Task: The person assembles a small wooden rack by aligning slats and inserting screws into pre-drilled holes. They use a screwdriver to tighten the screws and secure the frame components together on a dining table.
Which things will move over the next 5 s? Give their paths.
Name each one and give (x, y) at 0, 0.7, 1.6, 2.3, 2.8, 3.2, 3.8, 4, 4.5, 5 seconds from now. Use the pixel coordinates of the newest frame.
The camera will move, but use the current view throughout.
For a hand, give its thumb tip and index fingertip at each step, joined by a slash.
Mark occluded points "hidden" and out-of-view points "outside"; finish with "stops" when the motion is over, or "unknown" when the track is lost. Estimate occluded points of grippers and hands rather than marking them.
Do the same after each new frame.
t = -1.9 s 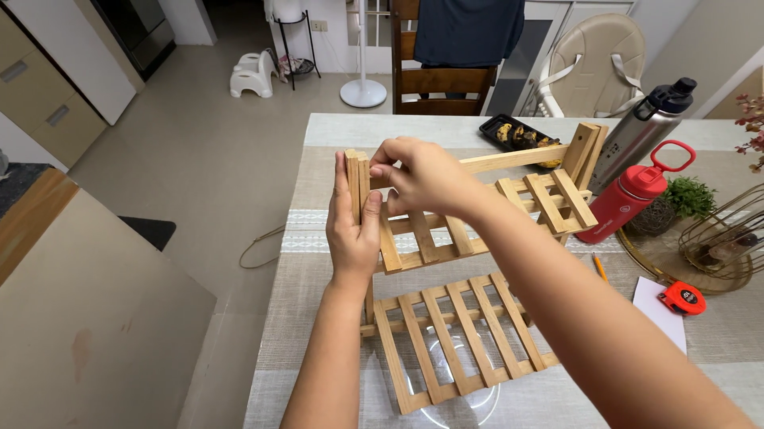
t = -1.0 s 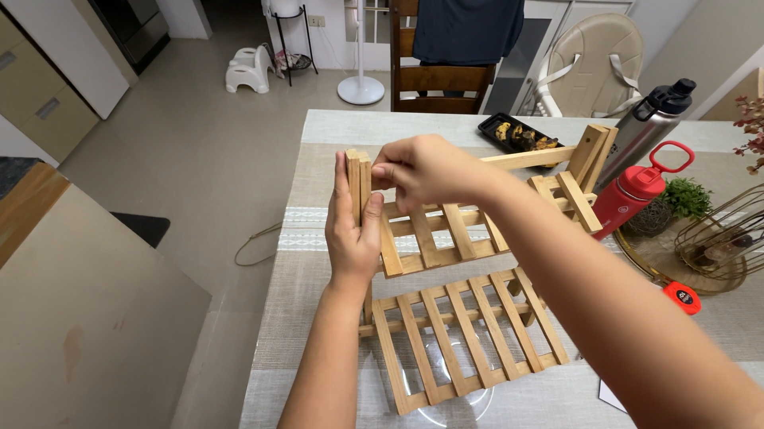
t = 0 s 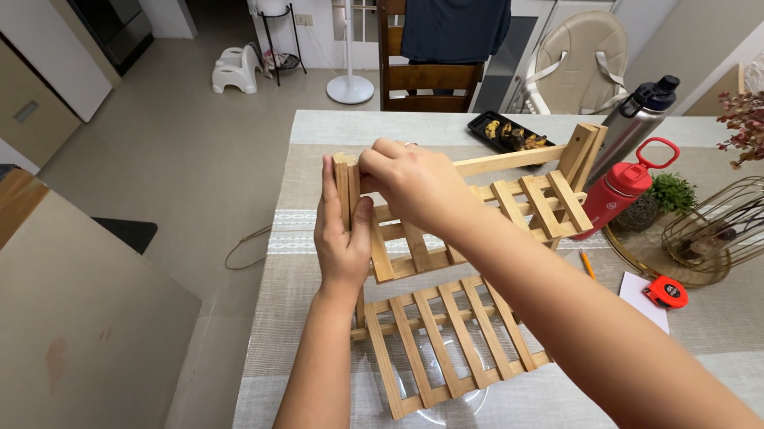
left hand: (366, 198)/(327, 160) (366, 198)/(326, 160) (368, 201)/(328, 162) (367, 203)/(328, 164) (368, 206)/(328, 168) (371, 214)/(331, 173) (372, 217)/(332, 176) (371, 218)/(333, 176) (372, 220)/(332, 178) (369, 227)/(338, 187)
right hand: (366, 184)/(369, 170) (369, 185)/(372, 173) (369, 190)/(365, 173) (373, 194)/(367, 179) (368, 190)/(369, 178) (372, 194)/(375, 190) (369, 198)/(377, 194) (369, 193)/(377, 190) (371, 205)/(377, 191) (370, 209)/(378, 197)

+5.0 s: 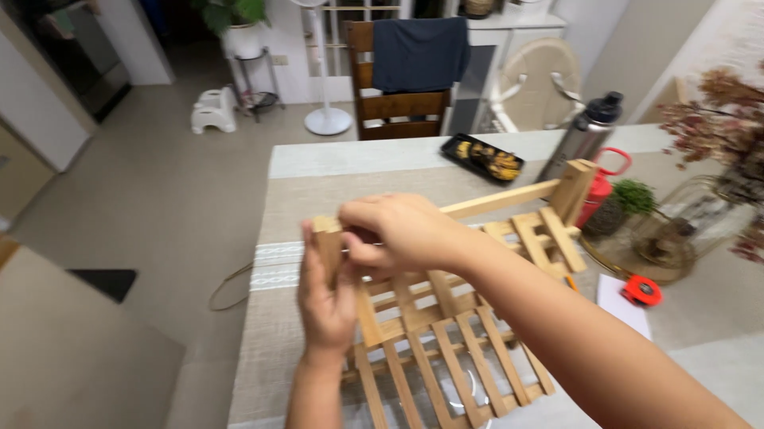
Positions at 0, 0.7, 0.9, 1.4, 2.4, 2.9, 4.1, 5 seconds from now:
wooden slatted folding rack: (444, 312) (446, 315) (445, 314) (405, 322) (405, 302) (417, 303) (408, 333) (407, 334)
small metal screw: hidden hidden hidden (388, 229) (540, 317) hidden (527, 307) (527, 307)
left hand: (350, 262)/(316, 226) (348, 265)/(303, 228) (348, 265)/(305, 229) (308, 268)/(254, 242) (301, 267)/(261, 245) (320, 262)/(264, 237) (313, 248)/(308, 252) (321, 257)/(316, 253)
right hand: (349, 245)/(356, 232) (347, 249)/(361, 241) (353, 257)/(364, 237) (410, 227)/(418, 225) (542, 323)/(548, 319) (537, 289)/(540, 271) (468, 284)/(478, 292) (472, 295)/(481, 268)

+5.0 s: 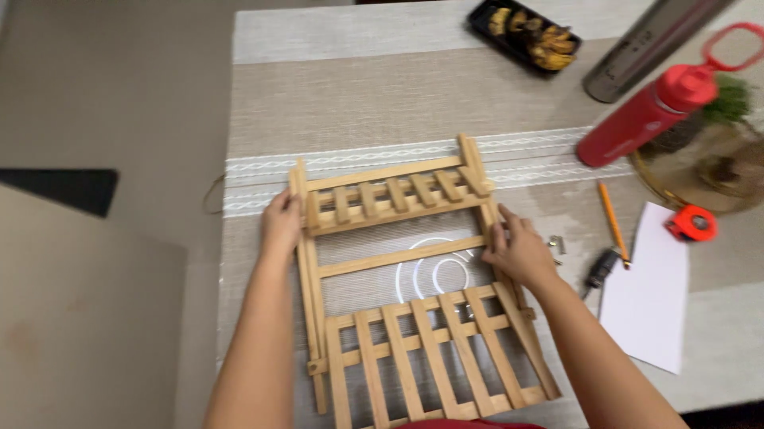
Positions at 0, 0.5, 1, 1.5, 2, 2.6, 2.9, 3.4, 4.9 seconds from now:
wooden slatted folding rack: (406, 280) (402, 273) (414, 287) (415, 301) (420, 298) (419, 292) (419, 290) (414, 290) (426, 304)
black-handled screwdriver: (599, 271) (599, 271) (599, 271) (599, 271) (599, 271) (599, 271) (599, 271) (599, 271) (599, 220)
left hand: (299, 192)/(294, 184) (306, 358)/(340, 323) (316, 349)/(326, 318) (307, 301)/(326, 314) (365, 266)/(366, 237) (351, 197)/(349, 190) (350, 193)/(347, 185) (399, 311)/(386, 270) (432, 342)/(426, 300)
right hand: (489, 242)/(505, 208) (578, 318)/(564, 283) (543, 338)/(533, 295) (540, 317)/(526, 293) (537, 299)/(525, 296) (535, 298)/(524, 304) (535, 293)/(517, 294) (503, 289)/(515, 269) (593, 221)/(601, 206)

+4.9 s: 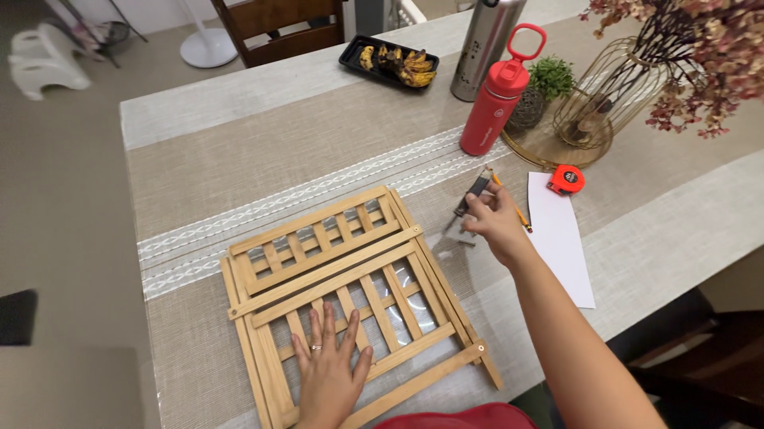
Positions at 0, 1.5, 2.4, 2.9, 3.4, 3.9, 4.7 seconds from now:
black-handled screwdriver: (472, 198) (427, 213) (427, 214) (427, 211) (421, 214) (419, 215) (426, 212)
left hand: (369, 348)/(353, 311) (352, 299)/(331, 268) stops
right hand: (469, 200)/(476, 187) (419, 204)/(436, 203) (422, 217)/(431, 212) (420, 212)/(433, 194) (418, 216)/(420, 197) (411, 214)/(423, 203) (415, 204)/(429, 205)

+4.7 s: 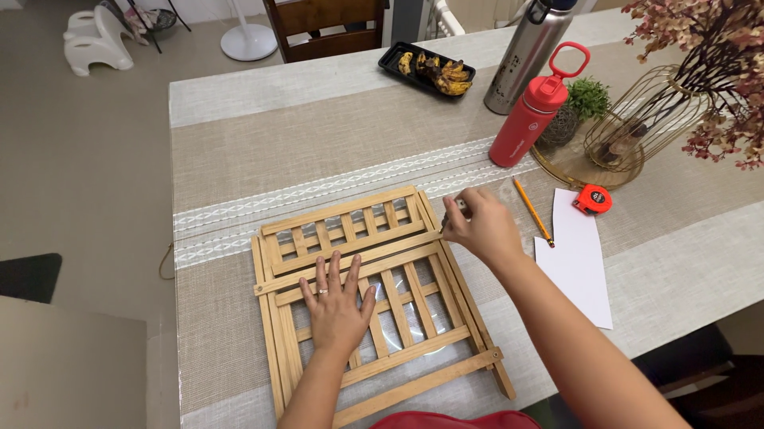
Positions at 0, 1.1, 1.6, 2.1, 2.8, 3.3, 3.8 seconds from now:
black-handled screwdriver: (455, 212) (456, 210) (445, 217) (441, 230) (435, 232) (442, 233) (444, 229)
left hand: (372, 289)/(357, 256) (370, 289)/(355, 256) (370, 290)/(353, 257) (360, 297)/(346, 264) stops
right hand: (444, 204)/(457, 206) (446, 202)/(459, 202) (432, 215)/(445, 211) (431, 200)/(441, 202) (428, 225)/(436, 222) (436, 215)/(442, 218) (434, 220)/(446, 224)

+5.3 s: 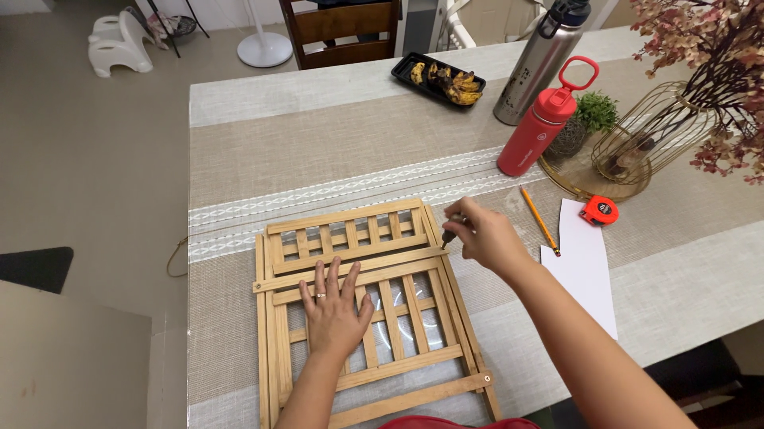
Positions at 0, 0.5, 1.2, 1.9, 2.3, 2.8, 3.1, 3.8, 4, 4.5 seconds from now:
left hand: (366, 297)/(354, 263) (366, 295)/(354, 262) (366, 296)/(353, 263) (412, 274)/(407, 246) (408, 277)/(401, 250) (447, 236)/(437, 219) (452, 234)/(443, 225) (414, 272)/(411, 250) stops

